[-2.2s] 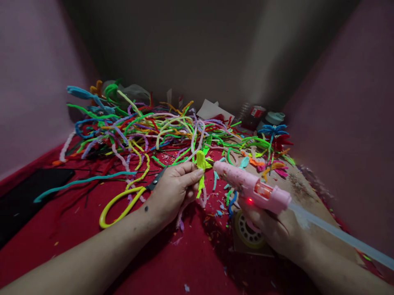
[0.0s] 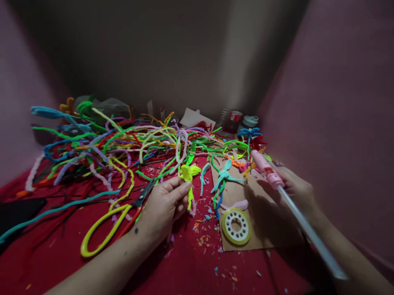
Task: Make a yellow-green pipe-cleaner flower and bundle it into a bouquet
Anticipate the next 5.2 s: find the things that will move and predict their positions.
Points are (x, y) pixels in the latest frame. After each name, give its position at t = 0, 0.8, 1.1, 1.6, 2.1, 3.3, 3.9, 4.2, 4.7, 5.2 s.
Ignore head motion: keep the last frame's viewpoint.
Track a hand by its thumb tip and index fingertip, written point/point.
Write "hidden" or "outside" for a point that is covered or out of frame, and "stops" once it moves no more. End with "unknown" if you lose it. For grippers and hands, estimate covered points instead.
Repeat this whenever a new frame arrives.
pink hot glue gun: (268, 172) (293, 200) stops
yellow-green pipe-cleaner petal: (186, 174) (186, 173) (187, 174) (185, 173) (187, 174) (199, 183) (199, 184) stops
yellow-green pipe-cleaner petal: hidden hidden hidden (232, 140) (240, 133) (210, 181) (209, 184) stops
left hand: (194, 184)/(184, 194) (195, 184)/(185, 193) (195, 184)/(185, 196) (194, 182)/(184, 194) (196, 183)/(187, 192) (202, 194)/(195, 210) (203, 195)/(194, 210) (203, 195)/(194, 210) (203, 196)/(198, 208) (204, 196)/(201, 208)
right hand: (265, 187)/(264, 181) (254, 161)/(250, 163) (235, 157)/(236, 153) (237, 147)/(236, 147) (239, 139)/(235, 136) (209, 190)/(210, 191) (208, 194)/(208, 195) (206, 195)/(207, 198) (203, 197)/(204, 197) (205, 197)/(209, 201)

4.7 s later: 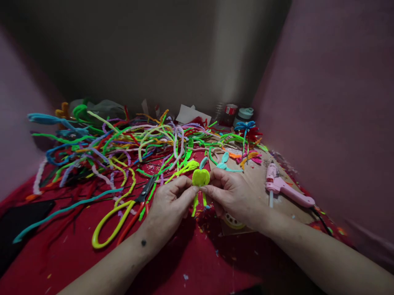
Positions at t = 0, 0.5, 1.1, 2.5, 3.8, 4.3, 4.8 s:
yellow-green pipe-cleaner petal: (197, 178) (198, 179) (196, 178) (202, 184) (204, 186) (210, 192) (213, 196)
left hand: (200, 186)/(196, 198) (201, 187)/(199, 198) (200, 185)/(203, 190) (194, 186)/(198, 182) (193, 193)/(200, 188) (192, 206)/(210, 203) (199, 202)/(206, 201)
right hand: (200, 188)/(201, 188) (203, 188)/(206, 191) (205, 188)/(202, 195) (211, 192)/(208, 200) (207, 192)/(214, 191) (221, 183)/(222, 191) (225, 186)/(223, 191)

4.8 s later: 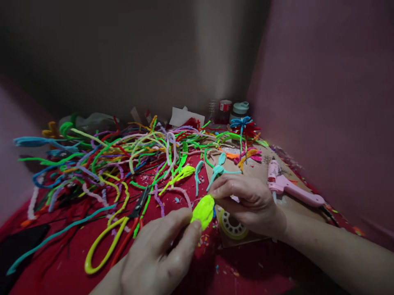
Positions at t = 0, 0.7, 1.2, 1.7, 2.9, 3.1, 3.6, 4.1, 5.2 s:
yellow-green pipe-cleaner petal: (203, 211) (199, 207) (199, 205) (200, 205) (200, 205) (200, 205) (199, 203) (199, 203) (214, 163)
left hand: (189, 219)/(197, 217) (180, 224)/(190, 219) (180, 225)/(191, 218) (181, 224)/(190, 217) (183, 222)/(193, 216) (183, 221)/(191, 216) (184, 222)/(193, 213) (186, 211)/(191, 204) (185, 177)/(179, 175)
right hand: (216, 199)/(213, 206) (223, 179)/(224, 180) (225, 178)/(227, 183) (226, 180)/(228, 186) (218, 177)/(224, 185) (217, 180)/(218, 184) (211, 203)/(209, 198) (206, 207)/(211, 205) (219, 172)/(227, 170)

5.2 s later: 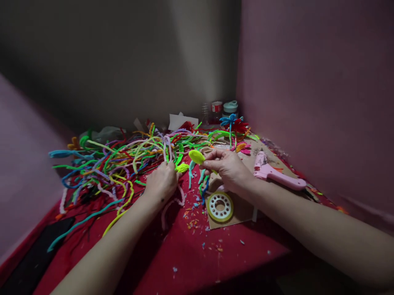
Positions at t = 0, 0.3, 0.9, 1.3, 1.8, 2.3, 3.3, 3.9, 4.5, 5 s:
yellow-green pipe-cleaner petal: (196, 157) (198, 154) (206, 147) (206, 151) (203, 153) (202, 155) (198, 157) (195, 159) (193, 163) (193, 164)
wide yellow-green pipe-cleaner petal: (182, 168) (179, 163) (188, 151) (200, 152) (198, 153) (197, 156) (195, 157) (194, 159) (191, 163) (192, 164)
left hand: (179, 173)/(175, 173) (176, 169)/(174, 171) (195, 165)/(185, 166) (209, 164)/(204, 164) (207, 166)/(202, 166) (204, 168)/(201, 166) (199, 169)/(196, 171) (188, 164)/(187, 162) (183, 169)/(185, 173) (175, 166)/(177, 167)
right hand: (201, 164)/(208, 161) (204, 161)/(210, 158) (203, 160)/(211, 151) (203, 161)/(210, 154) (201, 165)/(203, 159) (200, 167)/(202, 162) (196, 175)/(195, 165) stops

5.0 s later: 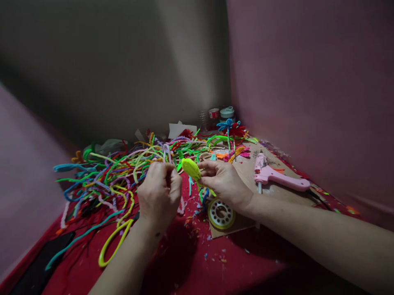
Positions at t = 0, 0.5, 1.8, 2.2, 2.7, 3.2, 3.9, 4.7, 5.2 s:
yellow-green pipe-cleaner petal: (191, 170) (192, 165) (191, 165) (190, 169) (185, 171) (186, 179) (184, 177) (188, 182) (189, 184)
wide yellow-green pipe-cleaner petal: (190, 170) (192, 165) (191, 165) (190, 169) (185, 171) (186, 179) (184, 177) (188, 182) (189, 184)
left hand: (173, 172)/(175, 173) (193, 175)/(189, 178) (193, 176)/(197, 175) (194, 178)/(196, 177) (179, 172)/(175, 161) (183, 180)/(181, 177) (181, 173)/(177, 170) (187, 178)/(187, 174) (188, 178)/(188, 172)
right hand: (198, 182)/(191, 170) (197, 184)/(197, 171) (194, 174)/(194, 174) (191, 177)/(193, 175) (193, 183)/(193, 178) (191, 190)/(192, 185) (192, 188)/(191, 185) (194, 191)/(191, 197) (197, 194)/(203, 201)

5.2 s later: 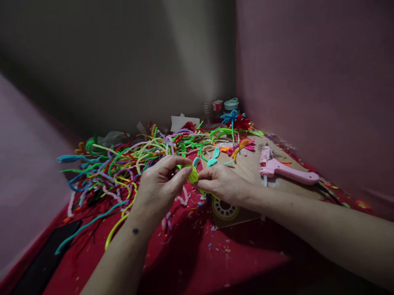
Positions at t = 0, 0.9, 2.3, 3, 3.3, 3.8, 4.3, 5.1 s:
yellow-green pipe-cleaner petal: (193, 175) (205, 117) (215, 130) (212, 134) (210, 134) (210, 133) (210, 134) (213, 133)
wide yellow-green pipe-cleaner petal: (193, 175) (205, 117) (215, 130) (212, 134) (210, 134) (210, 133) (210, 134) (213, 133)
thin dark stem wire: hidden hidden hidden hidden (167, 162) (154, 152) (132, 173) (197, 170)
left hand: (192, 168)/(192, 162) (163, 151)/(163, 160) (139, 186)/(142, 189) (169, 176)/(171, 182) (167, 162)/(170, 166) (156, 153)/(153, 155) (130, 180)/(135, 175) (194, 177)/(198, 180)
right hand: (200, 185)/(207, 192) (199, 135)/(201, 136) (210, 144)/(209, 140) (206, 147)/(206, 145) stops

